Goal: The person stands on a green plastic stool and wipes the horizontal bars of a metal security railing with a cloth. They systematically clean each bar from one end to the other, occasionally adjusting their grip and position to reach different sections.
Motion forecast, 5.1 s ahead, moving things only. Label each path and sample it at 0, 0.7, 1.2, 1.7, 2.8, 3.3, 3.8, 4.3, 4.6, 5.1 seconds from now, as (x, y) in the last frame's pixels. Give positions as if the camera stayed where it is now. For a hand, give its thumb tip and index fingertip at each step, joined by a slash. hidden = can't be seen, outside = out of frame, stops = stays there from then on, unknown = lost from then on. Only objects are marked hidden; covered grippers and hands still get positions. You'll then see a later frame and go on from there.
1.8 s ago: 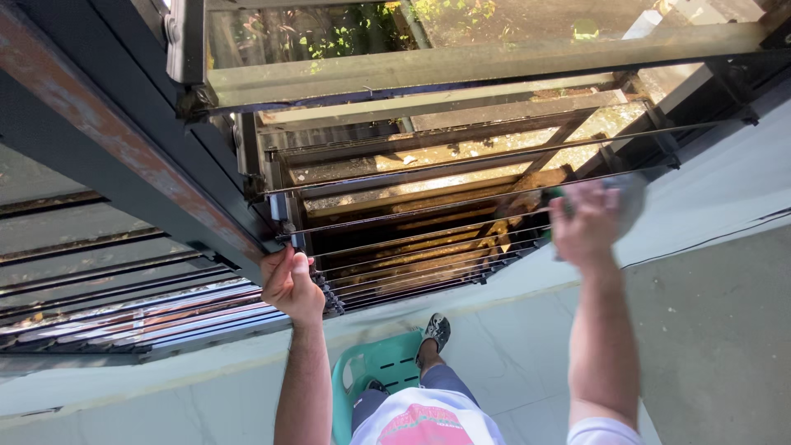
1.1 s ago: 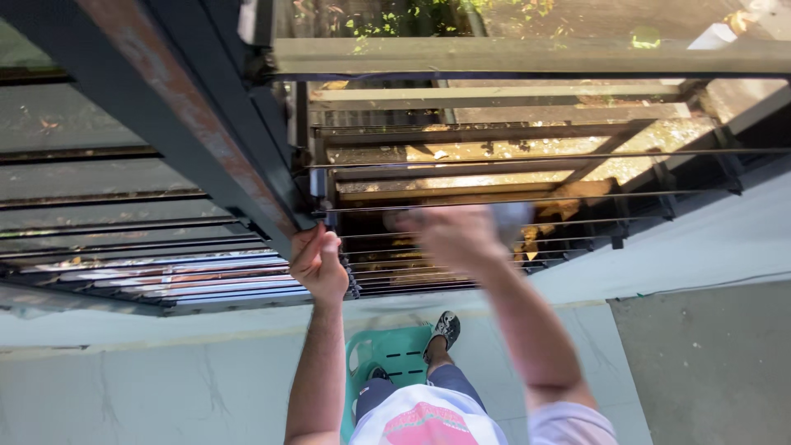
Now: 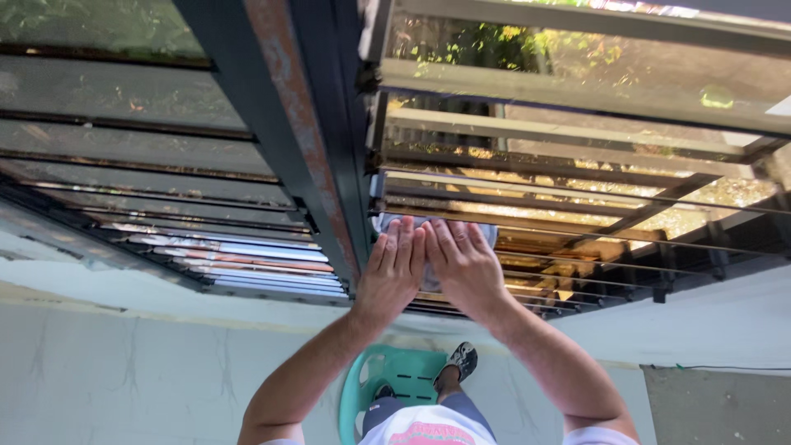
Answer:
grey and green cleaning cloth: (433, 244) (633, 270) (453, 240) (637, 271) (610, 258) (495, 249) (563, 262) (696, 293) (713, 334) (453, 207)
left hand: (415, 257)/(416, 227) (596, 290)/(615, 255) (443, 260)/(447, 230) (592, 289)/(614, 253) (518, 306)/(537, 287) (373, 238)/(364, 223) (370, 236)/(365, 229) (365, 238)/(364, 230) (358, 235)/(354, 223) (369, 209)/(362, 195)
right hand: (441, 257)/(426, 224) (617, 295)/(628, 256) (462, 269)/(461, 230) (613, 291)/(628, 254) (560, 269)/(579, 234) (462, 253)/(454, 228) (492, 257)/(497, 247) (618, 264)/(617, 262) (614, 293)/(620, 274) (431, 234)/(414, 187)

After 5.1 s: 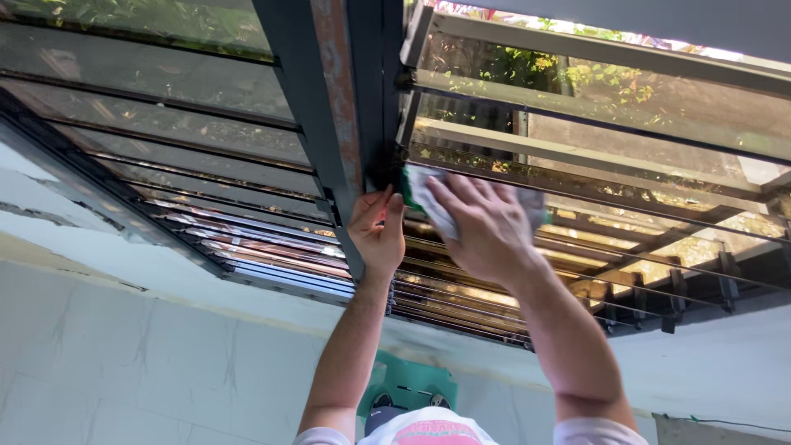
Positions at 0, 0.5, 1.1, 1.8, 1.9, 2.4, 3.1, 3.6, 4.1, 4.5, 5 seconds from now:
grey and green cleaning cloth: (476, 204) (656, 222) (462, 199) (562, 232) (499, 213) (564, 224) (458, 200) (642, 244) (463, 207) (525, 217) (593, 244)
left hand: (397, 201)/(392, 188) (404, 194)/(399, 184) (440, 220)/(447, 185) (538, 252)/(549, 214) (478, 245)/(484, 200) (534, 259)/(550, 214) (436, 231)/(442, 189) (610, 271)/(621, 231) (446, 237)/(448, 199) (514, 243)/(512, 209) (568, 268)/(573, 233)
right hand: (453, 227)/(442, 183) (623, 224)/(624, 209) (456, 232)/(447, 190) (563, 259)/(564, 211) (497, 246)/(500, 193) (572, 251)/(566, 211) (466, 224)/(457, 173) (632, 268)/(635, 228) (468, 232)/(466, 190) (529, 238)/(525, 204) (567, 253)/(584, 225)

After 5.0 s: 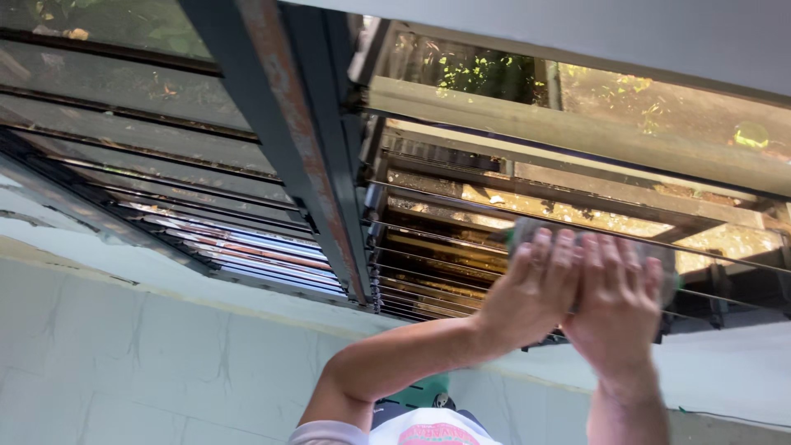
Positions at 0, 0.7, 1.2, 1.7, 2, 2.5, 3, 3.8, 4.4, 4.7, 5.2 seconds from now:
grey and green cleaning cloth: (591, 257) (565, 250) (622, 271) (478, 237) (622, 273) (622, 277) (472, 240) (654, 282) (565, 283) (744, 333) outside
left hand: (565, 280)/(571, 245) (546, 281)/(551, 240) (595, 293)/(599, 256) (466, 267)/(457, 217) (596, 306)/(613, 253) (590, 320)/(600, 258) (470, 278)/(454, 220) (624, 328)/(633, 265) (559, 327)/(557, 260) (702, 398)/(727, 311) (510, 307)/(507, 283)
right hand: (564, 265)/(582, 237) (561, 271)/(564, 235) (591, 288)/(619, 246) (464, 275)/(472, 215) (609, 289)/(629, 256) (601, 299)/(619, 258) (469, 271)/(473, 217) (627, 291)/(649, 259) (563, 301)/(576, 258) (723, 354)/(756, 311) (696, 386)/(711, 376)

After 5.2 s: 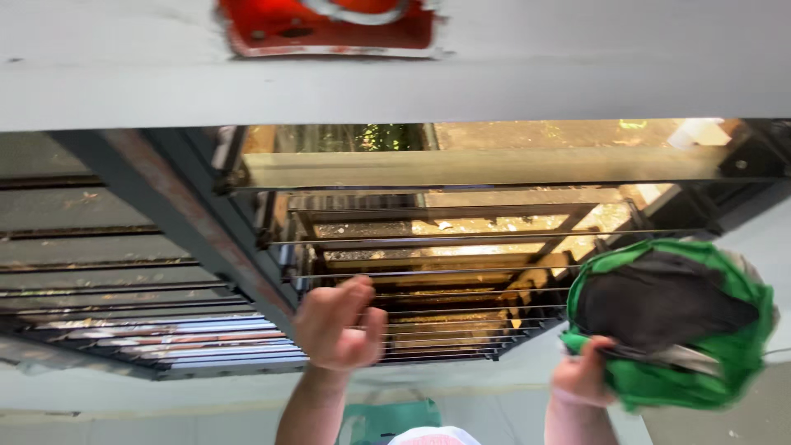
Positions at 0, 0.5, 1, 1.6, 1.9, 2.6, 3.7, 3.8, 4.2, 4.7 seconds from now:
grey and green cleaning cloth: (670, 324) (333, 228) (631, 223) (552, 231) (704, 240) (343, 187) (357, 182) (362, 182) (673, 174) (374, 213)
left hand: (379, 306)/(368, 285) (264, 236)/(265, 226) (269, 240)/(268, 228) (272, 243)/(271, 230) (271, 237)/(270, 227) (252, 196)/(255, 192) (256, 205)/(266, 200) (256, 203)/(263, 197) (249, 208)/(246, 193) (268, 225)/(261, 213)
right hand: (581, 327)/(590, 314) (322, 264)/(295, 202) (559, 221)/(548, 214) (503, 224)/(501, 231) (661, 253)/(705, 241) (307, 234)/(277, 163) (259, 213)/(272, 155) (264, 210)/(284, 161) (615, 166)/(625, 162) (292, 234)/(306, 194)

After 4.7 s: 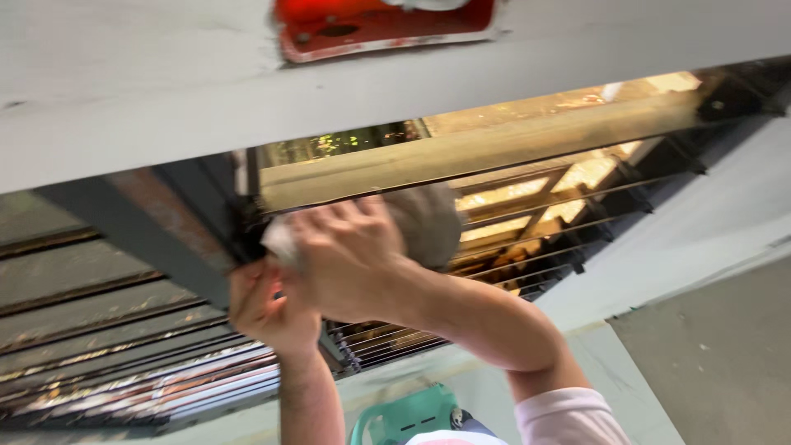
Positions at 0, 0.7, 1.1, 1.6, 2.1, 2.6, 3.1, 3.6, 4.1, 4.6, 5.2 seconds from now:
grey and green cleaning cloth: (389, 229) (570, 201) (361, 241) (363, 245) (640, 198) (369, 250) (623, 208) (456, 247) (435, 251) (568, 218) (397, 286)
left hand: (290, 262)/(281, 252) (280, 266)/(270, 252) (280, 268)/(271, 252) (283, 272)/(279, 260) (288, 269)/(280, 253) (303, 275)/(291, 265) (302, 283)/(294, 273) (306, 291)/(300, 283) (311, 287)/(303, 279) (303, 292)/(296, 282) (321, 304)/(318, 297)
right hand: (317, 266)/(321, 224) (478, 207)/(473, 183) (293, 297)/(292, 223) (355, 290)/(322, 244) (636, 253)/(634, 215) (333, 289)/(328, 247) (539, 202)/(539, 214) (432, 275)/(427, 251) (404, 277)/(388, 246) (504, 212)/(514, 216) (340, 313)/(343, 286)

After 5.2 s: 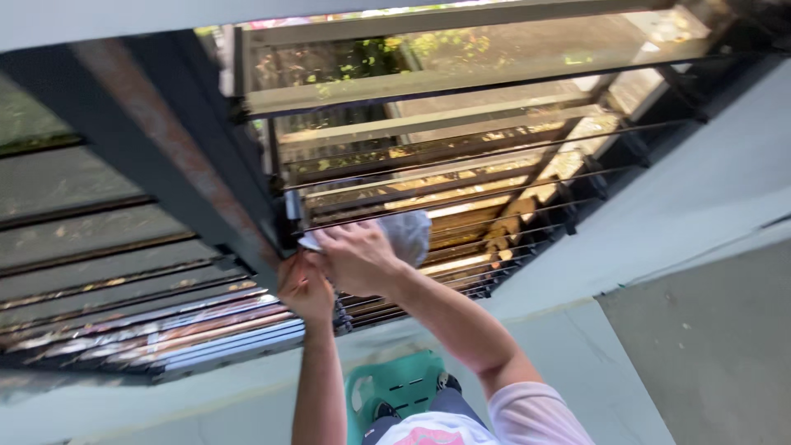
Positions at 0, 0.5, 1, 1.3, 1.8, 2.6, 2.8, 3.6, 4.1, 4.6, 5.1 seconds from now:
grey and green cleaning cloth: (386, 237) (605, 200) (469, 216) (617, 198) (386, 234) (611, 200) (533, 208) (519, 211) (383, 232) (558, 203) (385, 237)
right hand: (327, 262)/(331, 236) (530, 191)/(542, 200) (426, 230)/(413, 224) (552, 182)/(547, 196) (315, 254)/(322, 240) (543, 183)/(549, 187) (458, 216)/(458, 220) (454, 224)/(456, 229) (313, 251)/(320, 241) (490, 201)/(494, 200) (333, 266)/(326, 235)

